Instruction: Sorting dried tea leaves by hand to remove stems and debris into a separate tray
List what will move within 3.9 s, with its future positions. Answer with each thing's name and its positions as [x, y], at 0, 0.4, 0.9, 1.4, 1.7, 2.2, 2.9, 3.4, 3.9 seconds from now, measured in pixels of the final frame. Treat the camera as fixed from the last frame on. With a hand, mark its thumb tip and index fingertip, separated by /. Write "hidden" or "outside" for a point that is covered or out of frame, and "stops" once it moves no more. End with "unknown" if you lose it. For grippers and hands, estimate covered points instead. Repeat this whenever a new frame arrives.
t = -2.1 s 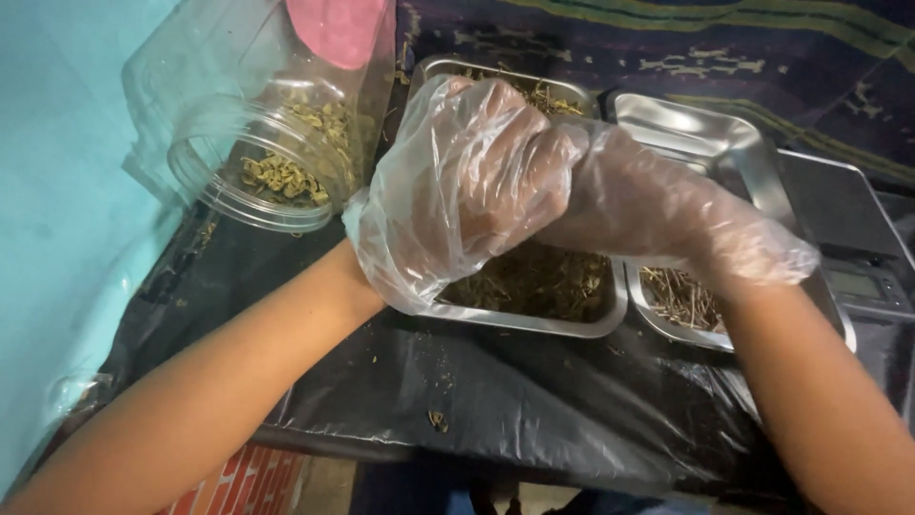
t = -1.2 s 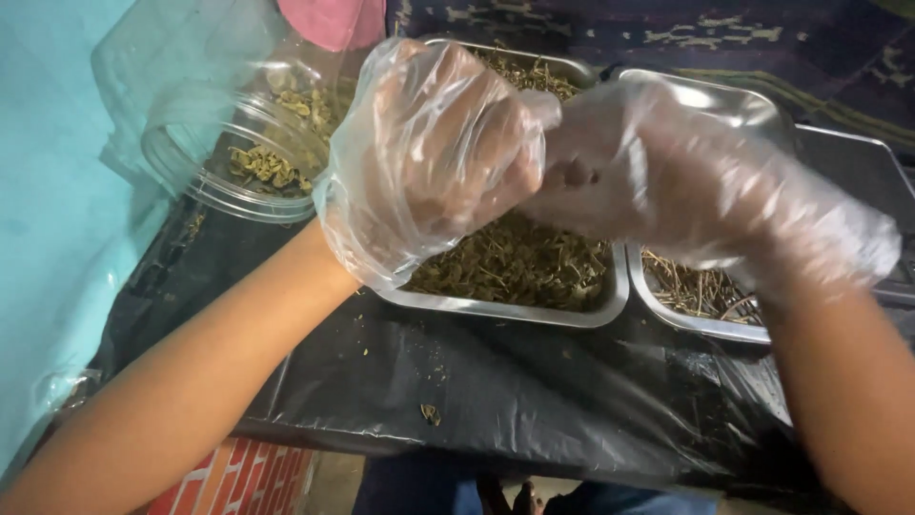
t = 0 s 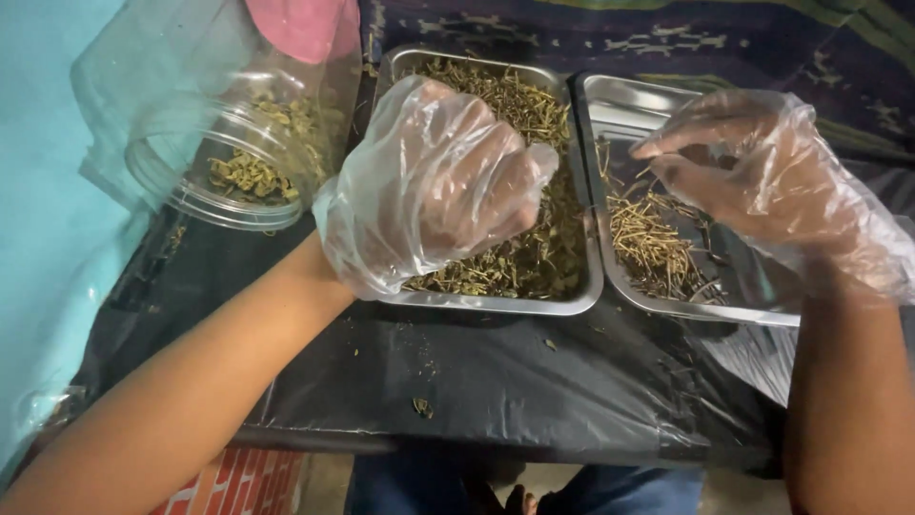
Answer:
bunch of dried tea stems: [650, 246] [650, 246] [650, 246] [650, 246] [650, 246] [650, 246] [650, 246] [672, 252] [679, 236]
left hand: [513, 136]/[529, 129] [520, 137]/[535, 133] [526, 142]/[540, 137] [529, 143]/[543, 139] [527, 141]/[542, 137] [534, 140]/[545, 135] [527, 151]/[537, 147] [523, 153]/[527, 151] [529, 158]/[528, 162]
right hand: [653, 164]/[638, 160] [607, 242]/[565, 170] [552, 197]/[548, 201] [599, 210]/[602, 203] [559, 201]/[554, 208] [590, 179]/[574, 190] [676, 198]/[679, 198] [654, 223]/[651, 226] [657, 220]/[674, 247]

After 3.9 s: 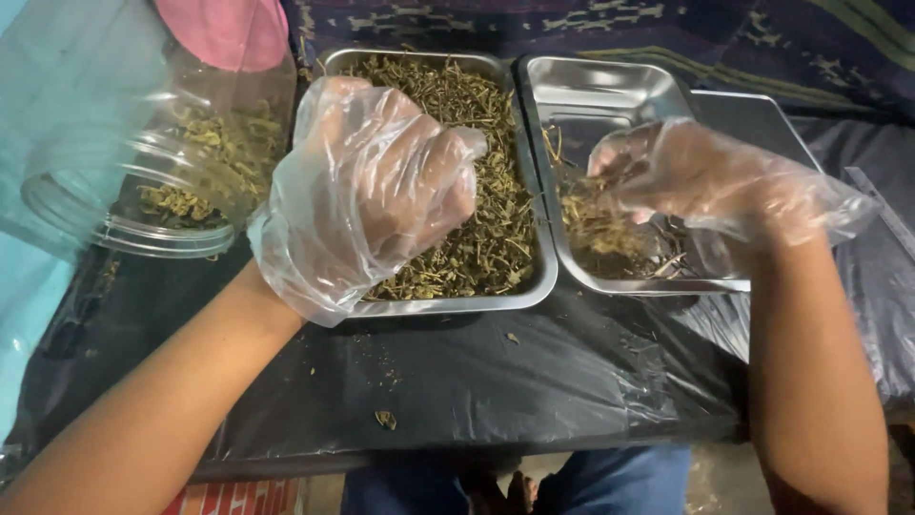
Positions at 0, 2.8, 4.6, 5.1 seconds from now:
left hand: [447, 153]/[448, 156] [447, 178]/[426, 156] [349, 160]/[353, 183] [163, 192]/[159, 217]
right hand: [605, 198]/[625, 223] [532, 255]/[519, 276] [517, 173]/[526, 166] [500, 195]/[499, 179]

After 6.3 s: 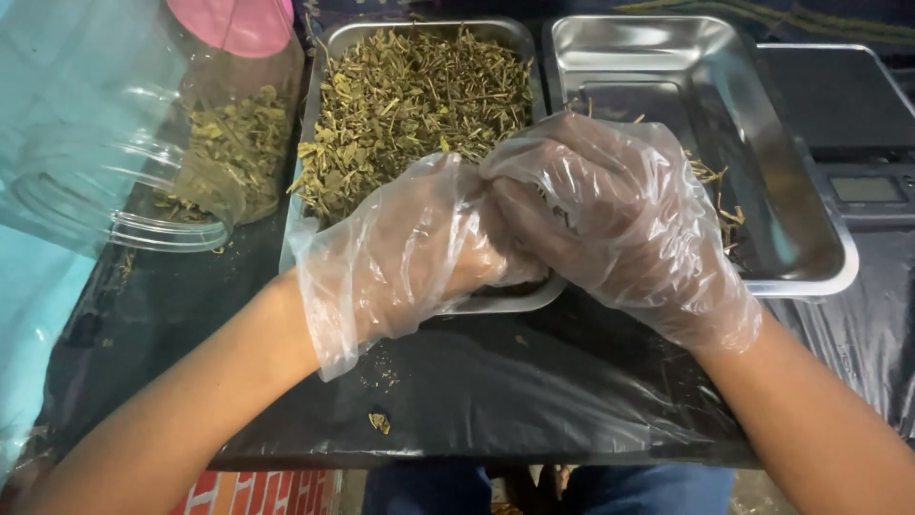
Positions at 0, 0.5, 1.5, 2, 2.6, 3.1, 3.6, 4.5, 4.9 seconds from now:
small yellow-green tea leaf: hidden hidden hidden hidden hidden hidden hidden [394, 143] [164, 228]
left hand: [506, 243]/[503, 244] [488, 222]/[497, 199] [158, 172]/[147, 198] [392, 268]/[386, 242] [402, 242]/[396, 221] [163, 243]/[160, 244] [205, 200]/[187, 238] [377, 178]/[379, 156] [152, 227]/[149, 239]
right hand: [486, 171]/[494, 165] [527, 141]/[509, 148] [502, 154]/[487, 152] [525, 145]/[507, 140] [495, 178]/[489, 171] [493, 176]/[487, 166] [487, 173]/[487, 165] [485, 187]/[483, 170] [480, 186]/[477, 168]

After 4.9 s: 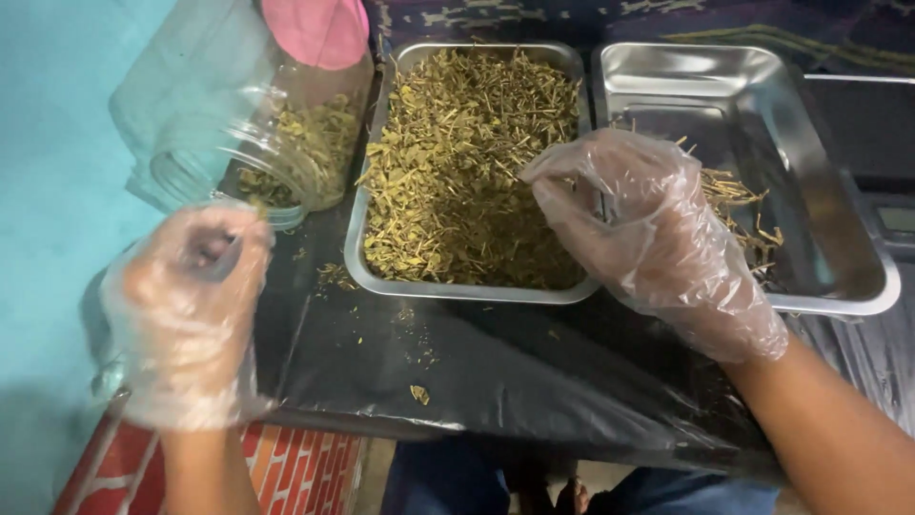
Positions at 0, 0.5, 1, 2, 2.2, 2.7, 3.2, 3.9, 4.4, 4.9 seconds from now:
small dried tea leaf: hidden hidden hidden hidden hidden [375, 178] [395, 198] [236, 202] hidden hidden
left hand: [253, 209]/[250, 219] [339, 221]/[334, 209] [329, 195]/[370, 139] [339, 182]/[370, 158] [349, 183]/[382, 160] [371, 184]/[373, 164] [392, 215]/[398, 185] [234, 211]/[227, 208] [254, 199]/[255, 199] [392, 187]/[398, 167]
right hand: [535, 191]/[534, 175] [532, 203]/[526, 184] [521, 210]/[520, 190] [521, 210]/[514, 201] [519, 213]/[514, 206] [521, 216]/[513, 201] [517, 219]/[510, 202] [521, 213]/[517, 208] stops

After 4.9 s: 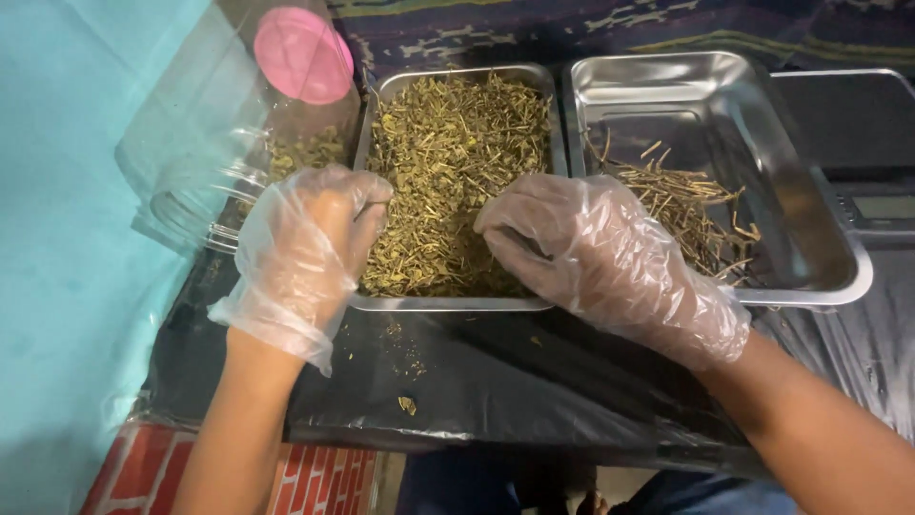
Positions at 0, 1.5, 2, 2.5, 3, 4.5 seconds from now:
left hand: [372, 209]/[374, 190] [240, 134]/[224, 77] [325, 207]/[352, 177] [240, 240]/[239, 244] [239, 261]/[268, 215] [412, 151]/[425, 151]
right hand: [487, 231]/[484, 226] [482, 239]/[474, 227] [481, 239]/[478, 229] [478, 239]/[474, 229] [481, 242]/[474, 229] [477, 209]/[478, 197]

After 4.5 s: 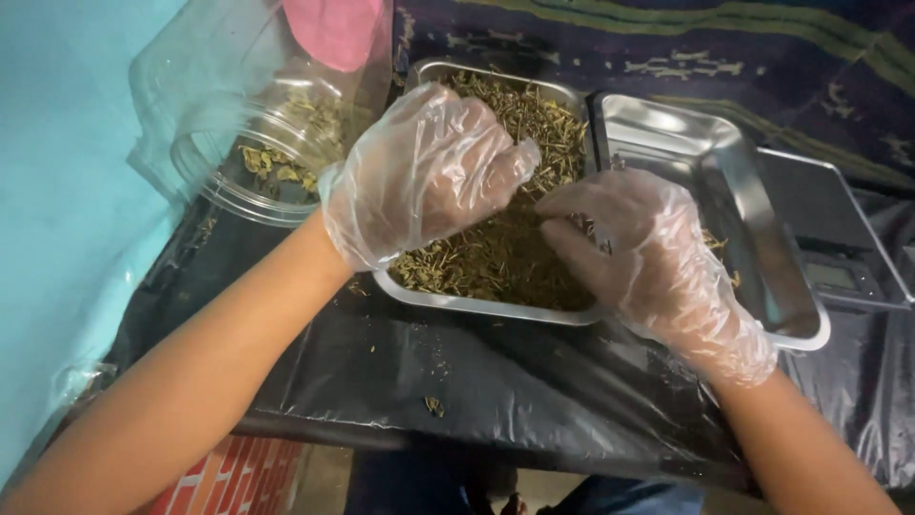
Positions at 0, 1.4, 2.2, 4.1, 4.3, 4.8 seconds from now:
left hand: [500, 145]/[512, 148] [504, 162]/[521, 165] [498, 149]/[514, 152] stops
right hand: [543, 215]/[547, 203] [718, 163]/[711, 163] [530, 199]/[527, 190] [495, 225]/[490, 213] [531, 200]/[529, 193] [585, 182]/[595, 200]

